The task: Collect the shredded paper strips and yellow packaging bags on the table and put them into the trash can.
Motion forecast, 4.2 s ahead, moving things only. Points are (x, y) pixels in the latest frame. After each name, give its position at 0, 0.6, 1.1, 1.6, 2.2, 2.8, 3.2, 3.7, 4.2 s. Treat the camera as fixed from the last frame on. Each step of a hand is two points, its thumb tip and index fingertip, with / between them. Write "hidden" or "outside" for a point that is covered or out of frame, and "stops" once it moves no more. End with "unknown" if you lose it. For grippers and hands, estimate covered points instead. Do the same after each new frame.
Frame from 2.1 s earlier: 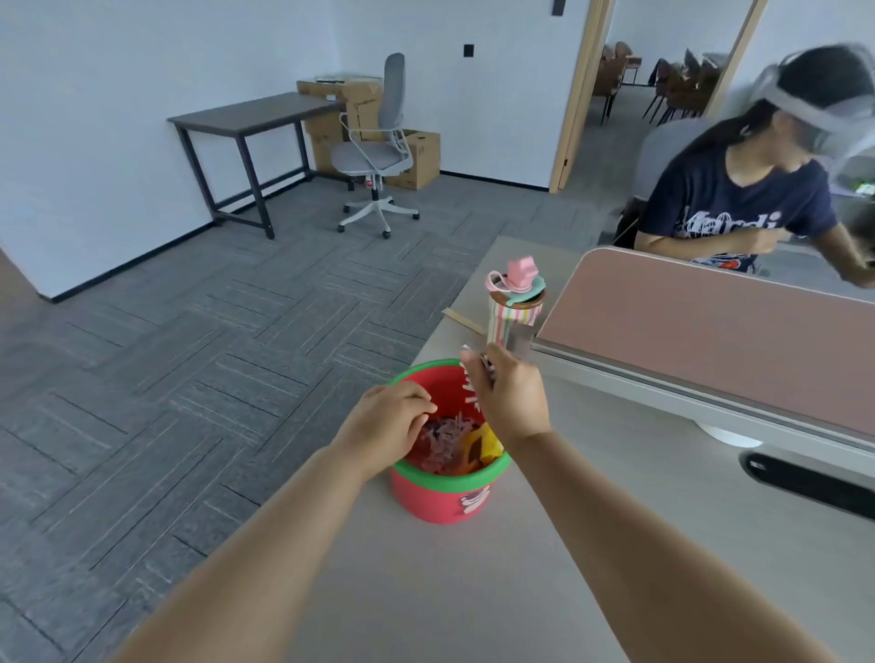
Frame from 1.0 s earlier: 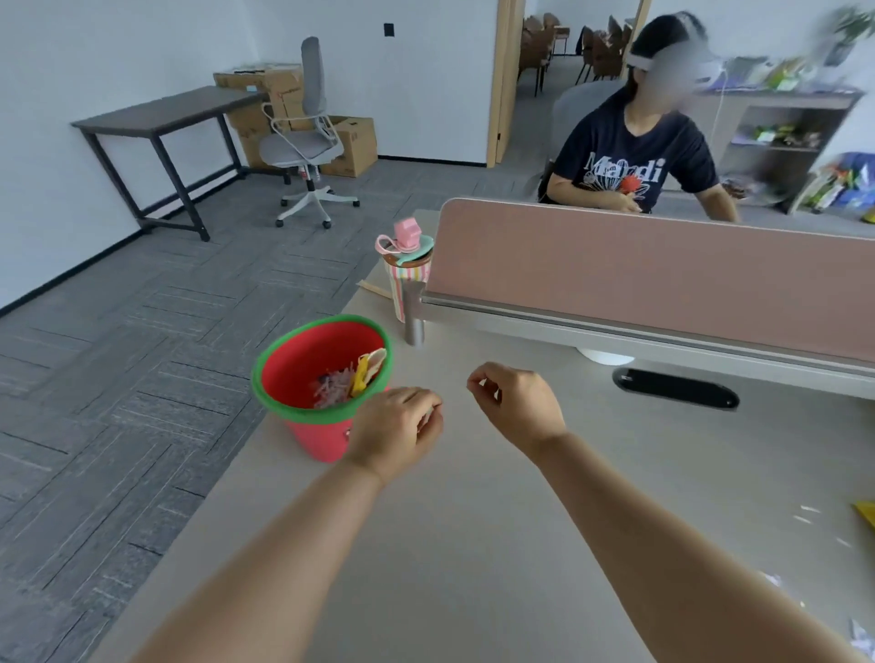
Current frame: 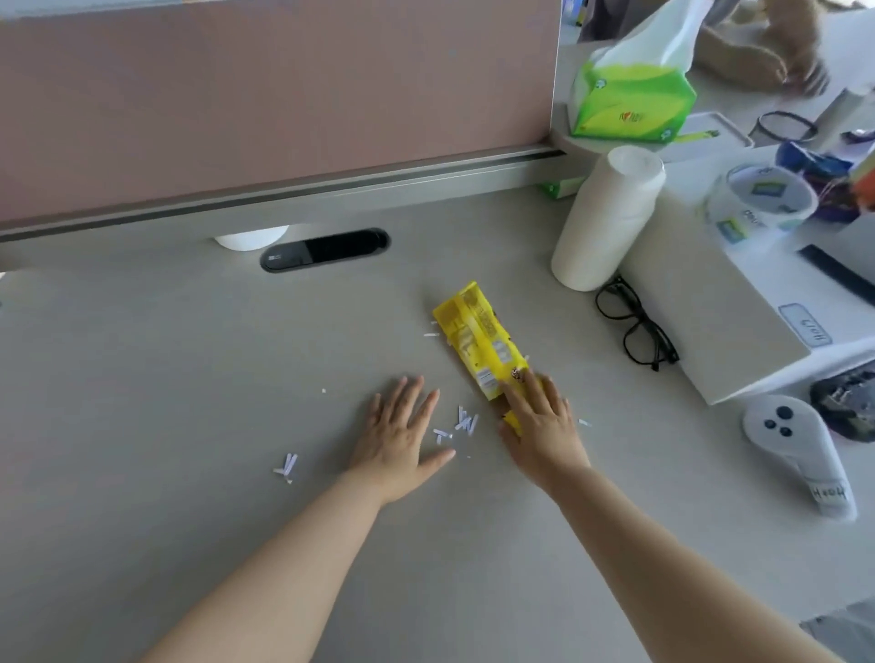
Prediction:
yellow packaging bag: (483, 347) (439, 373) (407, 356) (426, 387) (472, 395) (342, 338) outside outside outside
small bunch of shredded paper strips: (457, 425) (393, 424) (389, 428) (383, 430) (391, 432) (111, 430) outside outside hidden
left hand: (460, 448)/(433, 384) (390, 434)/(373, 395) (392, 459)/(369, 380) (383, 437)/(380, 417) (383, 424)/(369, 437) (102, 426)/(86, 441) outside outside outside
right hand: (497, 415)/(506, 379) (446, 432)/(471, 408) (387, 454)/(397, 366) (419, 425)/(409, 406) (439, 451)/(442, 429) (262, 388)/(269, 372) outside outside outside

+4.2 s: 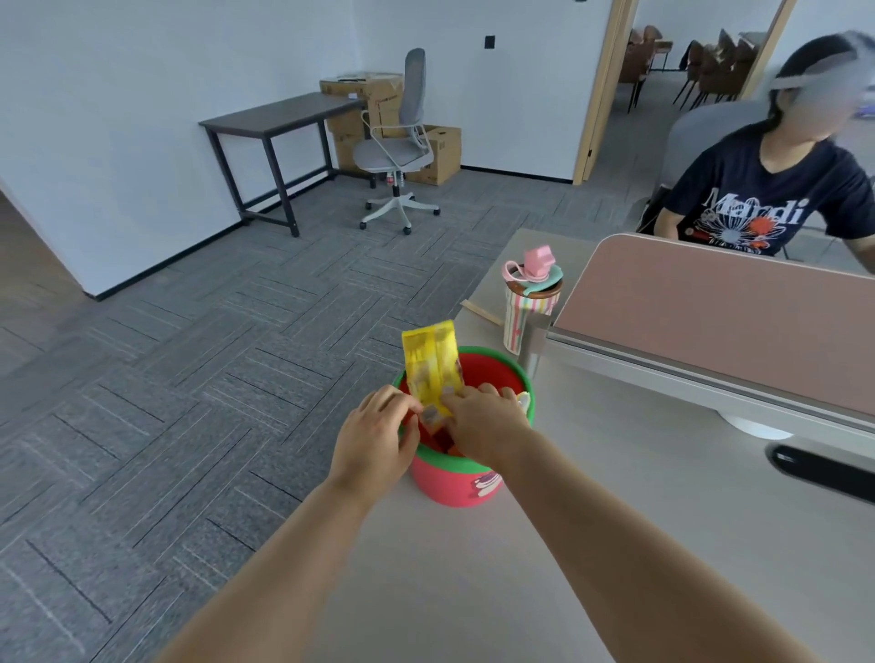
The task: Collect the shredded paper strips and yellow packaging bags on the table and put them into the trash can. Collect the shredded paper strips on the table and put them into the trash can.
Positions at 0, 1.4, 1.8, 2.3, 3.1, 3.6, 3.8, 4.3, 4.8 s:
left hand: (415, 419)/(418, 415) outside outside outside outside/(835, 654) outside outside outside outside
right hand: (449, 414)/(445, 396) outside outside outside outside outside outside outside outside

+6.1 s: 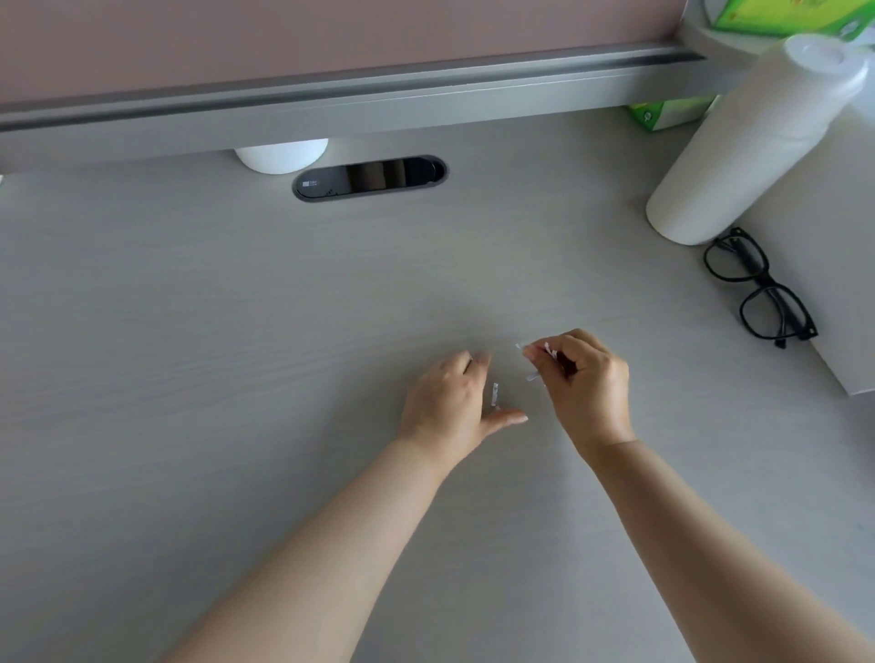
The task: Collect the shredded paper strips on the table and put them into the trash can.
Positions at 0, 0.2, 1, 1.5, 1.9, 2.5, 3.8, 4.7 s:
pile of shredded paper strips: (547, 357) (546, 363) (461, 355) outside outside hidden hidden hidden
left hand: (526, 417)/(480, 361) (495, 388)/(474, 376) (342, 378)/(335, 394) outside outside outside (451, 469)/(406, 387) (490, 486)/(477, 430)
right hand: (531, 348)/(532, 354) (531, 352)/(533, 360) (439, 351)/(441, 357) outside outside outside (515, 447)/(498, 411) (554, 498)/(574, 471)

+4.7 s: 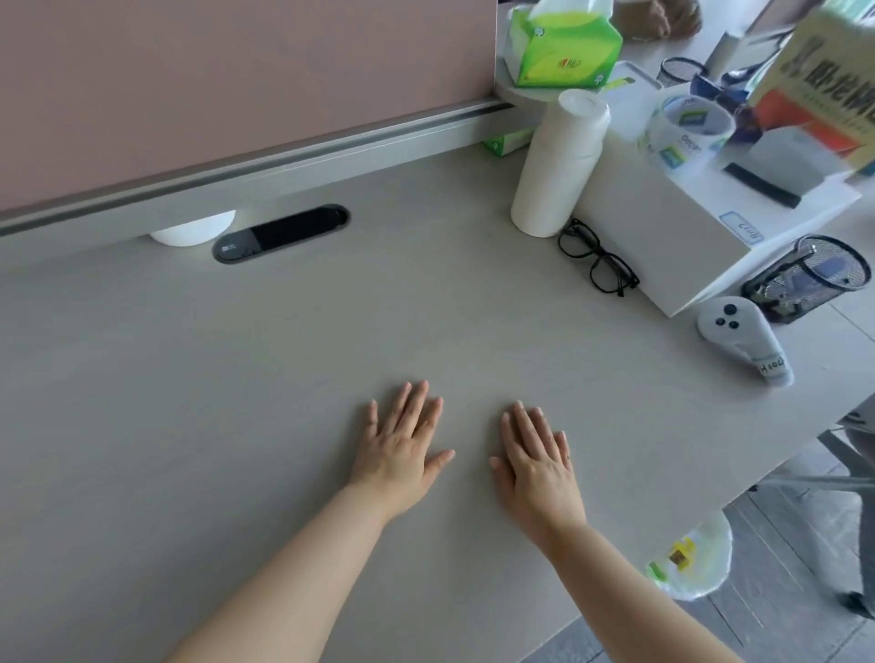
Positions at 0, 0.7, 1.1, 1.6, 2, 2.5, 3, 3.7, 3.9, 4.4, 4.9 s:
tiny white paper scraps: hidden (435, 422) (429, 425) (473, 405) (475, 412) (459, 391) (459, 395) (454, 409) (450, 412) (450, 420) (420, 417)
left hand: (447, 452)/(428, 416) (369, 452)/(362, 418) (369, 451)/(362, 418) (418, 443)/(412, 429) (441, 432)/(436, 432) (381, 430)/(382, 435) (417, 426)/(416, 412) (403, 433)/(395, 445) (409, 451)/(398, 446) (413, 451)/(410, 450) (296, 502)/(295, 504)
right hand: (494, 443)/(507, 423) (436, 434)/(434, 415) (431, 423)/(432, 427) (477, 402)/(478, 406) (480, 407)/(479, 412) (468, 386)/(462, 394) (468, 390)/(461, 398) (458, 406)/(456, 412) (454, 411)/(452, 418) (453, 418)/(451, 423) (425, 413)/(421, 424)

